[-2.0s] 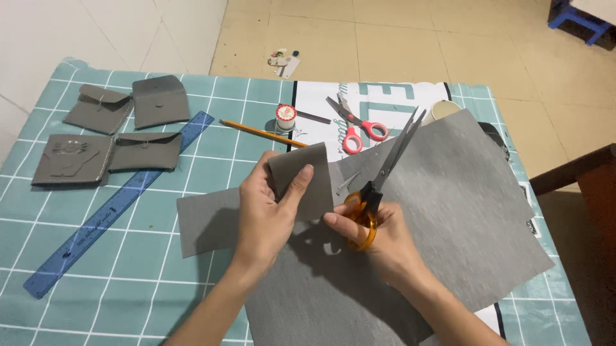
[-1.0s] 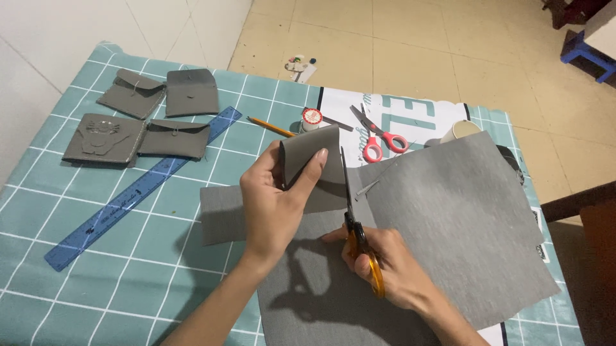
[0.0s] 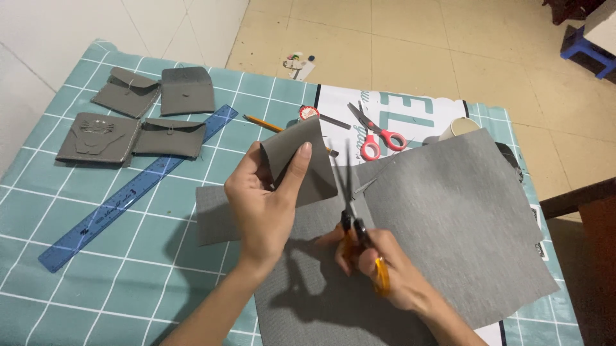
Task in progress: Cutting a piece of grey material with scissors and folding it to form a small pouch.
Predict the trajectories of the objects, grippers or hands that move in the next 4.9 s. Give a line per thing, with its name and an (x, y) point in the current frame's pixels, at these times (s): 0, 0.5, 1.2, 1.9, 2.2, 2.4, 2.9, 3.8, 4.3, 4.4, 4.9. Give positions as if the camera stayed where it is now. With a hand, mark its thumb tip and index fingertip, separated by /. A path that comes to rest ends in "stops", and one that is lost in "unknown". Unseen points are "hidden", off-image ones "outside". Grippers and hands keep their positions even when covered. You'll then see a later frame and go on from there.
orange-handled scissors: (352, 216) (461, 184) (491, 180) (383, 190) (395, 210) stops
small folded grey material piece: (302, 163) (354, 190) (373, 198) (332, 153) (349, 165) (358, 170) (383, 191) (387, 181) (366, 180) stops
left hand: (305, 149)/(296, 150) (347, 177)/(339, 177) (348, 188)/(354, 196) (321, 162)/(319, 159) (335, 170)/(332, 161) (344, 175)/(341, 167) (385, 206)/(375, 195) (383, 220)/(373, 188) (370, 204)/(361, 182) (366, 203)/(358, 184) (355, 194)/(354, 183)
right hand: (369, 251)/(321, 250) (393, 198)/(398, 202) (410, 186)/(418, 188) (401, 217)/(402, 192) (402, 197)/(401, 181) (400, 195)/(397, 181) (416, 186)/(418, 183) (388, 193)/(402, 170) (384, 196)/(387, 181) (384, 196)/(382, 191) (382, 194)/(386, 194)

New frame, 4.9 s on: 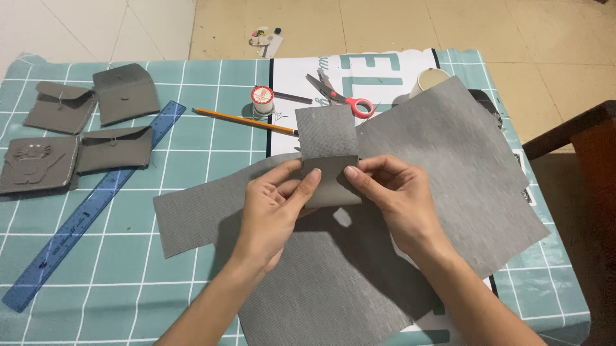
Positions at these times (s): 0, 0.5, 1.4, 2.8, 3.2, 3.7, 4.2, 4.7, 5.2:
small folded grey material piece: (329, 159) (328, 158) (329, 159) (329, 160) (329, 161) (334, 163) (327, 165) (311, 187) (305, 207)
left hand: (316, 175)/(316, 162) (317, 176)/(316, 165) (319, 179)/(314, 168) (323, 181)/(312, 168) (325, 184)/(315, 166) (322, 178)/(314, 158) (309, 165)/(299, 146) (310, 184)/(315, 136) (316, 200)/(331, 156)
right hand: (345, 171)/(351, 169) (347, 167)/(348, 170) (348, 170)/(357, 167) (350, 171)/(356, 166) (345, 170)/(350, 158) (339, 179)/(342, 165) (341, 171)/(344, 164) (362, 174)/(342, 151) (346, 176)/(346, 149)

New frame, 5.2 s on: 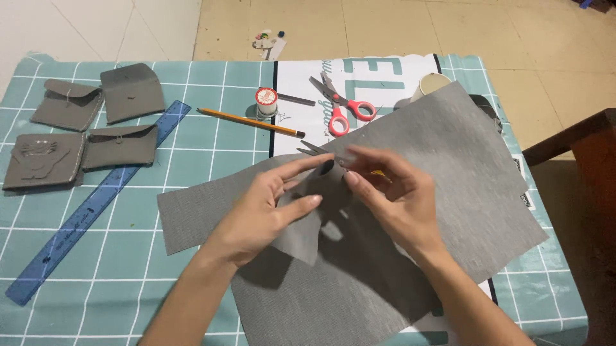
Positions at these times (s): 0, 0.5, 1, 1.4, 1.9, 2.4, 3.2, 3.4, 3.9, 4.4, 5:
small folded grey material piece: (308, 207) (345, 178) (315, 178) (330, 159) (322, 151) (324, 149) (331, 154) (332, 154) (333, 154) (325, 150) (324, 155)
left hand: (320, 200)/(335, 157) (329, 211)/(321, 166) (312, 181)/(293, 135) (338, 175)/(337, 173) (316, 176)/(313, 174) (317, 169)/(318, 170) (322, 175)/(320, 173) (320, 177)/(319, 174) (322, 184)/(319, 177) (320, 175)/(318, 170) (332, 174)/(323, 171)
right hand: (350, 177)/(349, 150) (366, 164)/(362, 163) (355, 172)/(351, 163) (363, 162)/(365, 161) (355, 168)/(358, 162) (351, 171)/(354, 165) (358, 166)/(360, 161) (357, 167)/(359, 162) (358, 165)/(361, 159) (351, 172)/(355, 162) (348, 173)/(352, 166)

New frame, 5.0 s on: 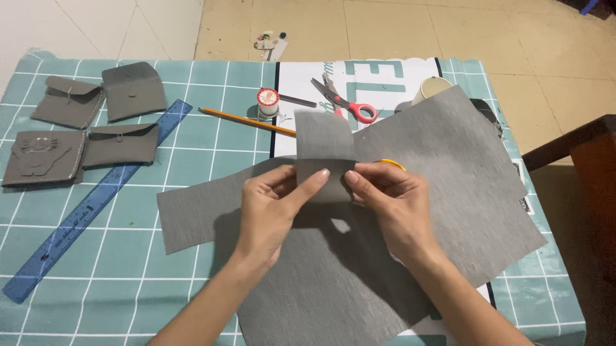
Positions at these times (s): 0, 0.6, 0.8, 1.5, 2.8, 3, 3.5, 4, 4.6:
orange-handled scissors: (387, 163) (387, 163) (387, 163) (387, 163) (359, 174) (362, 179) (376, 180) (392, 174) (329, 195)
small folded grey material piece: (324, 157) (313, 164) (322, 174) (335, 167) (300, 160) (305, 165) (308, 159) (277, 140) (290, 146)
left hand: (333, 175)/(324, 172) (313, 174)/(310, 171) (335, 189)/(333, 182) (330, 181)/(329, 188) (296, 160)/(299, 170) (293, 164)/(297, 167) (287, 161)/(300, 141) (262, 139)/(273, 130) (276, 147)/(285, 142)
right hand: (349, 174)/(352, 168) (351, 177)/(356, 161) (339, 191)/(345, 172) (331, 183)/(343, 168) (362, 201)/(376, 166) (382, 205)/(383, 171) (400, 201)/(401, 195) (459, 212)/(355, 221) (353, 239)/(322, 227)

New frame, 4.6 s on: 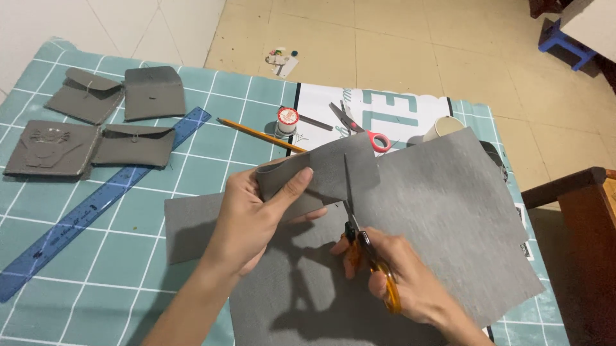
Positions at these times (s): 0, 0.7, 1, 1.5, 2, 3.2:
left hand: (309, 173)/(316, 168) (313, 178)/(320, 178) (313, 178)/(318, 178) (313, 177)/(320, 175) (314, 178)/(318, 185) (312, 177)/(316, 187)

